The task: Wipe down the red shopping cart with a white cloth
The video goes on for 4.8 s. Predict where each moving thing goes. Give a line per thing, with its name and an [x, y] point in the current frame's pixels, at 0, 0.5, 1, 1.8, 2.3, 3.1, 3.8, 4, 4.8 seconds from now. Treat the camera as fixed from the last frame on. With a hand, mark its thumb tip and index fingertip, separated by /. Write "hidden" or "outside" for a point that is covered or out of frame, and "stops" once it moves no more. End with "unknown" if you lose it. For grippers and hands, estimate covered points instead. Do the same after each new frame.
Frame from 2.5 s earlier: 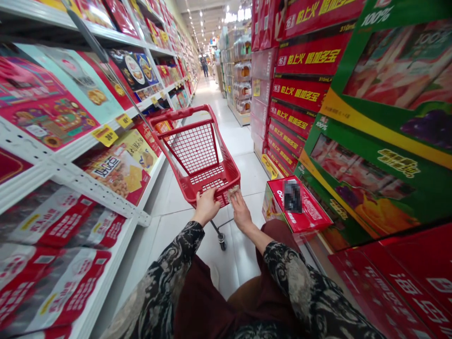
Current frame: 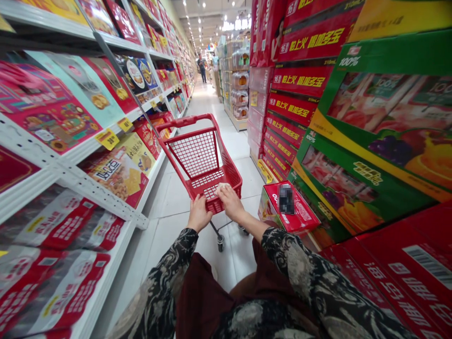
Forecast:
small white cloth: [221, 189] [219, 194] [205, 189] [209, 198] [205, 198] [231, 192] [223, 197] [224, 201] [213, 182]
left hand: [209, 212]/[209, 200] [216, 187]/[223, 185] [207, 194]/[206, 186] [206, 203]/[209, 193] [201, 201]/[208, 196] [229, 201]/[235, 193] [223, 207]/[224, 194] [224, 210]/[226, 198] [212, 190]/[218, 182]
right hand: [223, 199]/[216, 191] [225, 198]/[216, 187] [217, 199]/[218, 181] [231, 203]/[225, 187] [236, 199]/[227, 188] [250, 192]/[244, 178] [237, 199]/[234, 187] [238, 199]/[234, 188] [243, 189]/[242, 181]

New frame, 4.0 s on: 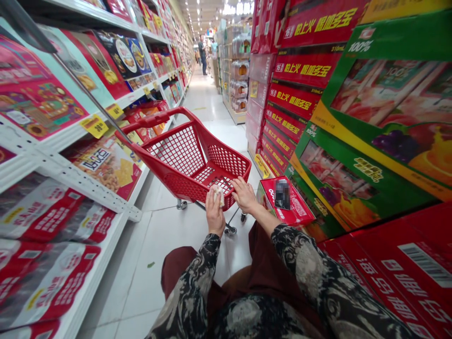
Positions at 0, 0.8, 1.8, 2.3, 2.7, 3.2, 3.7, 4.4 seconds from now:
red shopping cart: [194, 167] [197, 164] [187, 164] stops
small white cloth: [219, 195] [207, 175] [218, 179] [216, 180] [193, 177] [178, 171] [168, 168] [217, 169]
left hand: [219, 204]/[221, 191] [207, 183]/[213, 174] [216, 183]/[222, 176] [215, 185]/[220, 177] [190, 182]/[196, 172] [177, 177]/[182, 167] [169, 173]/[173, 164] [215, 174]/[219, 165]
right hand: [233, 193]/[230, 182] [240, 183]/[238, 174] [234, 178]/[232, 170] [225, 186]/[222, 179] [233, 183]/[229, 176] [235, 184]/[234, 173] [237, 184]/[235, 173] [222, 190]/[221, 171]

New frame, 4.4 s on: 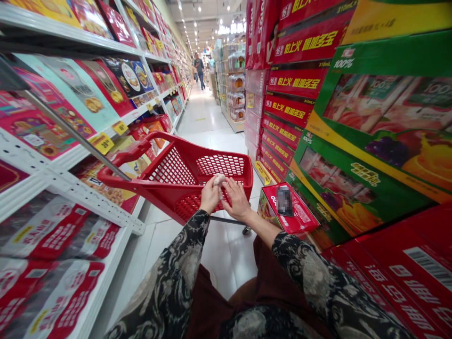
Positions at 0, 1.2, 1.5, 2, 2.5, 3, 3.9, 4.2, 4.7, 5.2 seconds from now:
small white cloth: [219, 180] [223, 190] [230, 188] [239, 199] [235, 183] [228, 199] [236, 198] [236, 200] [234, 205] [229, 208]
left hand: [217, 184]/[220, 175] [225, 192]/[228, 189] [211, 197]/[210, 183] [211, 201]/[212, 184] [211, 200]/[212, 183] [211, 200]/[212, 183] [234, 206]/[236, 200] [237, 212]/[238, 202] [234, 205]/[234, 206] [233, 216]/[230, 209]
right hand: [225, 200]/[222, 182] [232, 197]/[222, 188] [239, 195]/[229, 184] [243, 207]/[234, 202] [239, 194]/[231, 190] [239, 209]/[228, 203] [237, 202]/[234, 190] [231, 208]/[234, 190] [236, 203]/[232, 195] [232, 211]/[229, 201]

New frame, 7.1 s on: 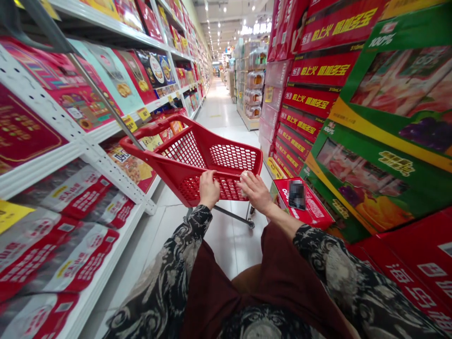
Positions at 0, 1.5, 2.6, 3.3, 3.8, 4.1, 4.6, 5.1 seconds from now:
small white cloth: [244, 178] [239, 180] [234, 189] [221, 186] [212, 184] [202, 170] [197, 179] [192, 179]
left hand: [218, 181]/[217, 171] [216, 188]/[216, 169] [215, 187]/[214, 169] [202, 183]/[202, 166] [189, 184]/[189, 166] [185, 184]/[187, 166] [181, 183]/[184, 166] [170, 177]/[177, 164]
right hand: [246, 189]/[236, 185] [240, 194]/[233, 189] [233, 201]/[227, 199] [220, 200]/[214, 198] [212, 198]/[206, 196] [202, 189]/[194, 186] [199, 194]/[191, 192] [192, 195]/[185, 194]

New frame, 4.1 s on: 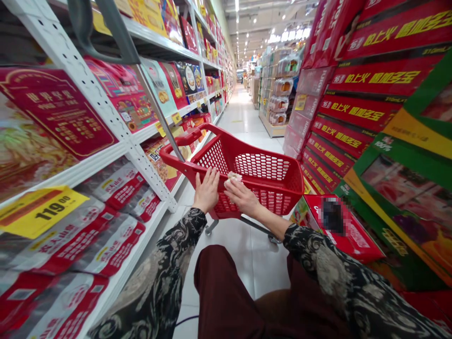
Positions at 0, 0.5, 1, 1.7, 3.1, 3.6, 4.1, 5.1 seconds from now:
small white cloth: [234, 178] [227, 187] [222, 186] [203, 178] [239, 173] [254, 186] [276, 192] [289, 196]
left hand: [216, 190]/[219, 173] [213, 190]/[216, 172] [203, 183]/[210, 170] [190, 178]/[199, 164] [219, 188]/[225, 177] [243, 196]/[248, 183] [259, 202]/[265, 186] [261, 203]/[266, 186]
right hand: [232, 198]/[224, 194] [228, 202]/[220, 199] [221, 202]/[214, 200] [202, 194]/[195, 191] [240, 191]/[232, 184] [253, 202]/[246, 196] [285, 203]/[276, 193] [294, 211]/[285, 202]

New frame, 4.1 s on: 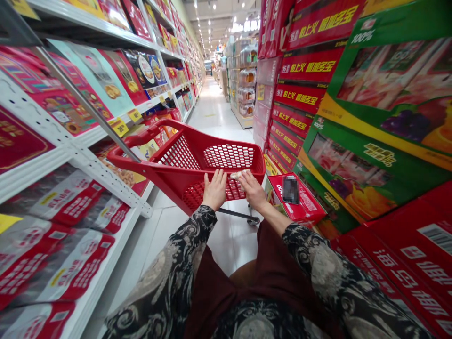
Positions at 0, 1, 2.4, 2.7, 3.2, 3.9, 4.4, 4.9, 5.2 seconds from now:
small white cloth: [237, 176] [248, 178] [241, 194] [248, 186] [244, 191] [243, 184] [239, 187] [246, 176] [239, 184]
left hand: [222, 188]/[226, 173] [224, 189]/[228, 172] [253, 194]/[252, 196] [249, 192]/[251, 182] unknown
right hand: [245, 185]/[237, 178] [253, 191]/[245, 184] [238, 208]/[241, 186] [252, 188]/[245, 177] [247, 198]/[237, 194] [248, 188]/[241, 175] [241, 192]/[235, 179] [245, 185]/[238, 178] [241, 192]/[232, 188]

